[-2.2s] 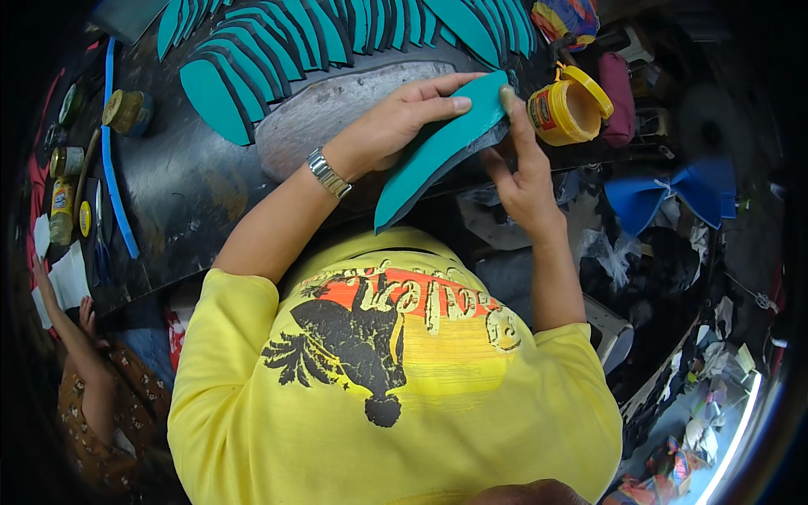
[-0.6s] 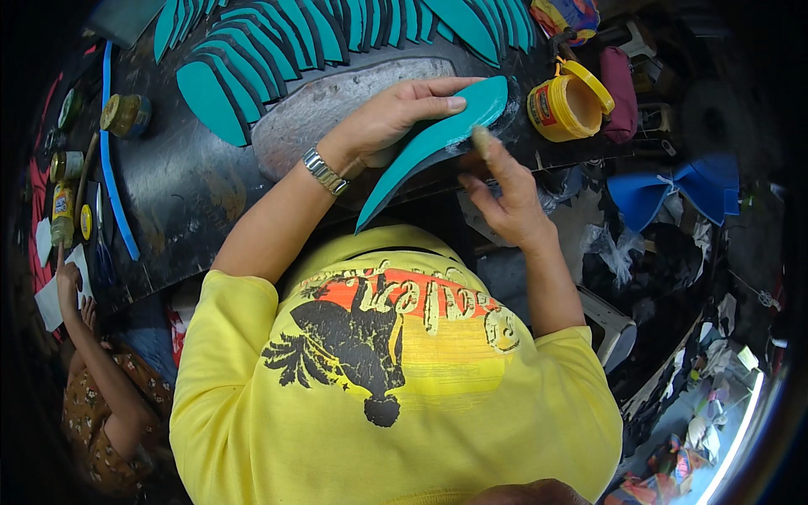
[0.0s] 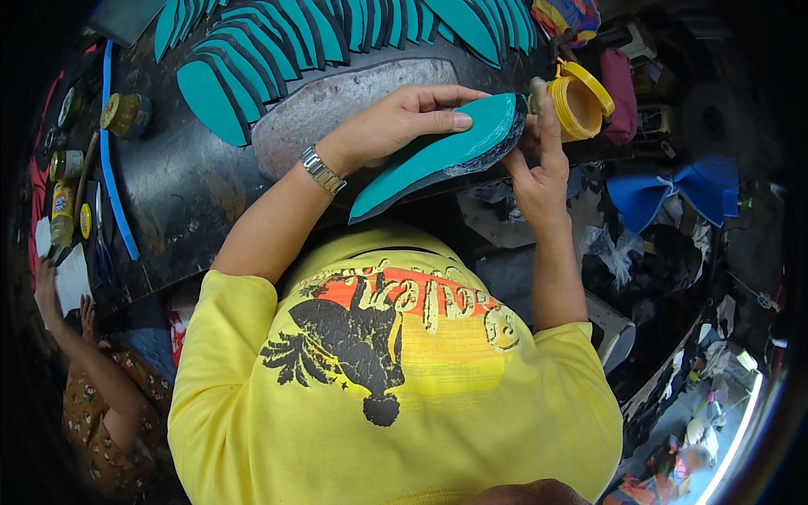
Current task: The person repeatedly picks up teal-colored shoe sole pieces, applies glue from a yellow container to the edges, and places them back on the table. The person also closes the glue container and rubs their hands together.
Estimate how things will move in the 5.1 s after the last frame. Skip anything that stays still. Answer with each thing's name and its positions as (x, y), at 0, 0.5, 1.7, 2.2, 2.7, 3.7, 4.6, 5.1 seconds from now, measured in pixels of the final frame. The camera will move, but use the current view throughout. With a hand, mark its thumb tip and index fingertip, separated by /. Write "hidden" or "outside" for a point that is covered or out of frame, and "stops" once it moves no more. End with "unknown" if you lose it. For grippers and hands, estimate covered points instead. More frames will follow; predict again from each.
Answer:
teal shoe sole piece: (438, 154) (430, 141) (422, 109) (433, 8) (443, 33) stops
yellow glue container with lid: (571, 107) (571, 107) (571, 107) (571, 107) (571, 107) (564, 109) (557, 109) (550, 113)
left hand: (472, 123)/(492, 105) (460, 99)/(478, 85) (423, 61)/(429, 38) outside outside (546, 146)/(548, 71) (541, 149)/(539, 80) (566, 128)/(558, 94)
right hand: (505, 147)/(535, 87) (455, 190)/(451, 137) (494, 131)/(527, 83) (495, 122)/(531, 88) (492, 123)/(526, 88) (565, 73)/(581, 48) (546, 116)/(582, 62) (561, 88)/(584, 49)

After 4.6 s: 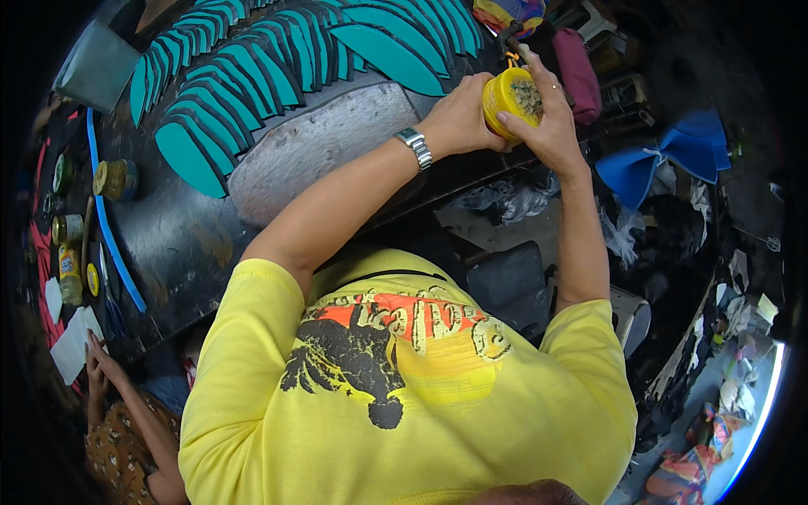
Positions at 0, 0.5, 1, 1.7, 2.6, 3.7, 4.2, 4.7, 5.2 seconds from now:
yellow glue container with lid: (511, 104) (506, 109) (508, 105) (507, 112) (507, 107) (502, 108) (510, 101) (508, 99) (494, 100)
left hand: (506, 147)/(491, 79) (522, 120)/(512, 88) (501, 64)/(494, 53) (508, 70)/(501, 51) (512, 60)/(512, 57) (511, 72)/(495, 55) (397, 53)/(433, 55) (443, 92)/(448, 98) (483, 133)/(469, 66)
right hand: (500, 113)/(523, 50) (509, 82)/(525, 36) (515, 59)/(530, 40) (515, 62)/(530, 44) (517, 58)/(508, 52) (518, 58)/(513, 46) (538, 56)/(546, 44) (539, 54)/(548, 41) (494, 116)/(508, 69)

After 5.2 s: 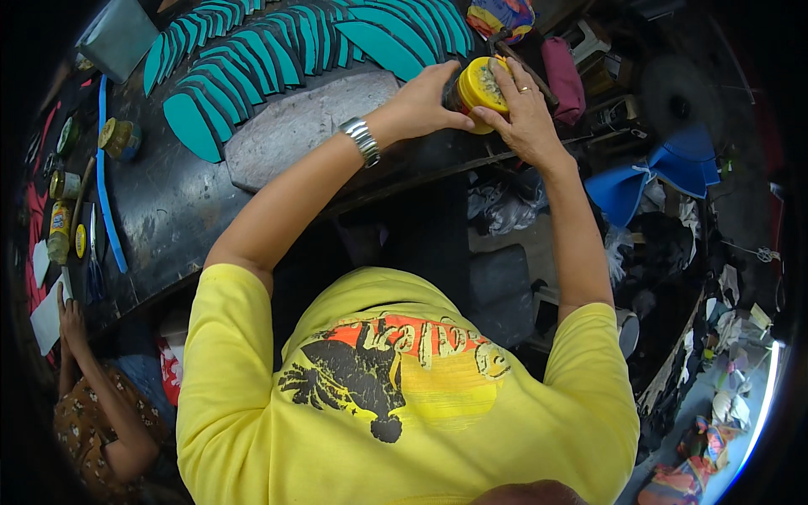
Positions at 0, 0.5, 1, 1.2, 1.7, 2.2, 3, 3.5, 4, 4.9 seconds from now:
yellow glue container with lid: (480, 93) (482, 93) (479, 99) (476, 98) (486, 96) (490, 97) (496, 99) (502, 100) (492, 100) (485, 96)
left hand: (468, 122)/(457, 61) (479, 129)/(468, 62) (477, 132)/(466, 67) (480, 129)/(470, 68) (481, 130)/(470, 69) (484, 124)/(475, 64) (482, 120)/(475, 81) (481, 117)/(479, 76) (482, 124)/(480, 77) (483, 134)/(473, 61)
right hand: (479, 107)/(493, 65) (478, 114)/(485, 87) (470, 87)/(481, 67) (473, 109)/(481, 67) (491, 122)/(493, 94) (517, 127)/(520, 100) (499, 112)/(520, 83) (508, 124)/(512, 104) (490, 107)/(511, 85) (491, 124)/(497, 103)

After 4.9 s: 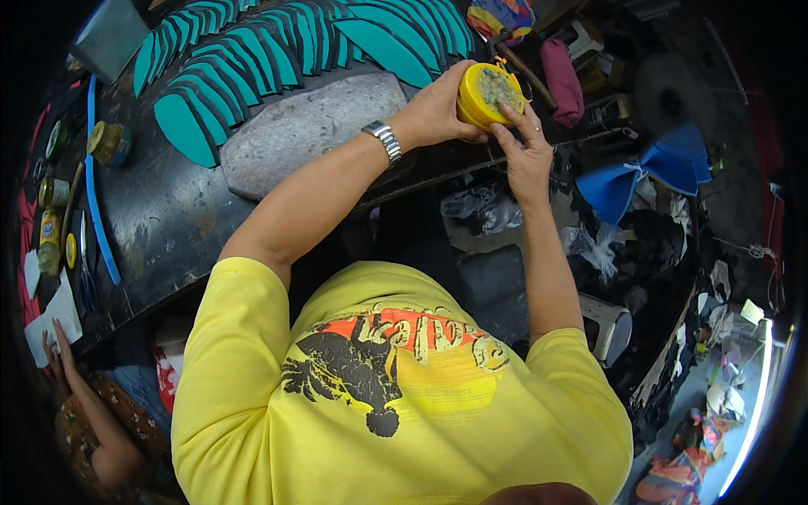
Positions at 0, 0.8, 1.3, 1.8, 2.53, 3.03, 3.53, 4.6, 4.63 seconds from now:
yellow glue container with lid: (487, 100) (484, 98) (488, 106) (487, 106) (482, 106) (478, 108) (488, 109) (494, 116) (495, 110)
left hand: (485, 137)/(476, 63) (485, 140)/(476, 64) (482, 68)/(479, 68) (468, 68)/(468, 56) (479, 88)/(482, 63) (471, 113)/(477, 74) (475, 116)/(478, 73) (509, 110)/(512, 62) (502, 107)/(500, 61)
right hand: (493, 128)/(500, 107) (477, 102)/(494, 70) (527, 74)/(518, 66) (501, 71)/(495, 63) (490, 123)/(503, 92) (483, 126)/(500, 84) (513, 124)/(519, 95) (504, 145)/(515, 121) (507, 139)/(519, 119)

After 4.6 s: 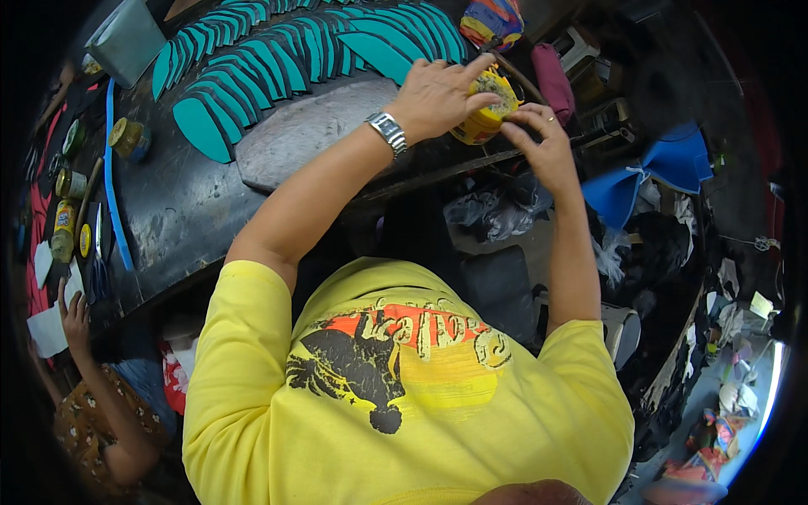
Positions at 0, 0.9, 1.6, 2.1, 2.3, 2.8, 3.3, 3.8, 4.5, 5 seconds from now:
left hand: (492, 105)/(488, 63) (468, 115)/(458, 75) (477, 123)/(468, 70) (474, 126)/(466, 82) (473, 125)/(468, 88) (469, 120)/(465, 87) (472, 120)/(466, 89) (474, 122)/(469, 93) (493, 157)/(513, 115) (500, 93)/(490, 86)
right hand: (499, 134)/(510, 116) (482, 124)/(496, 103) (495, 122)/(512, 100) (489, 134)/(513, 107) (495, 128)/(515, 108) (499, 132)/(510, 108) (527, 122)/(523, 113) (493, 127)/(509, 102) (498, 134)/(505, 110) (490, 134)/(501, 104)

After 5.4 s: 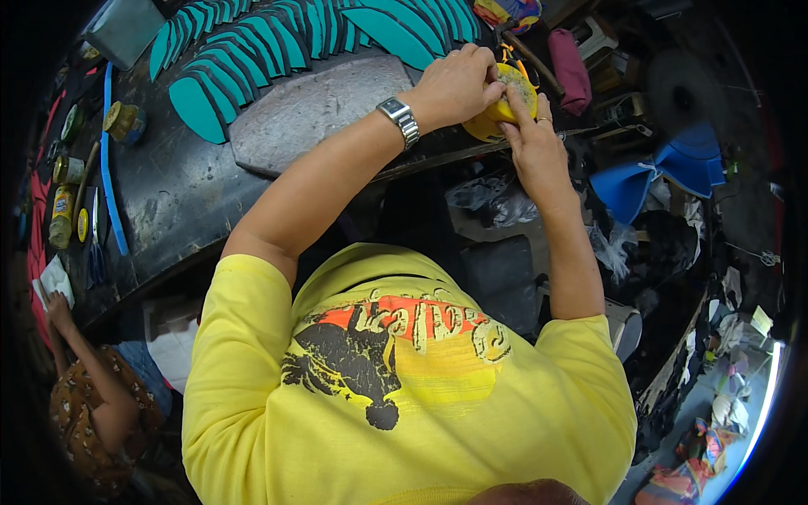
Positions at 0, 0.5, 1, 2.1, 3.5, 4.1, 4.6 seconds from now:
left hand: (499, 88)/(489, 71) (500, 86)/(497, 60) (497, 84)/(504, 68) (505, 85)/(500, 61) (445, 106)/(467, 121) (430, 109)/(425, 55) (389, 64)/(385, 30)
right hand: (504, 127)/(513, 89) (553, 112)/(521, 102) (495, 145)/(510, 101) (523, 123)/(582, 83) (478, 65)/(482, 37) (453, 62)/(416, 38) (418, 50)/(388, 40)

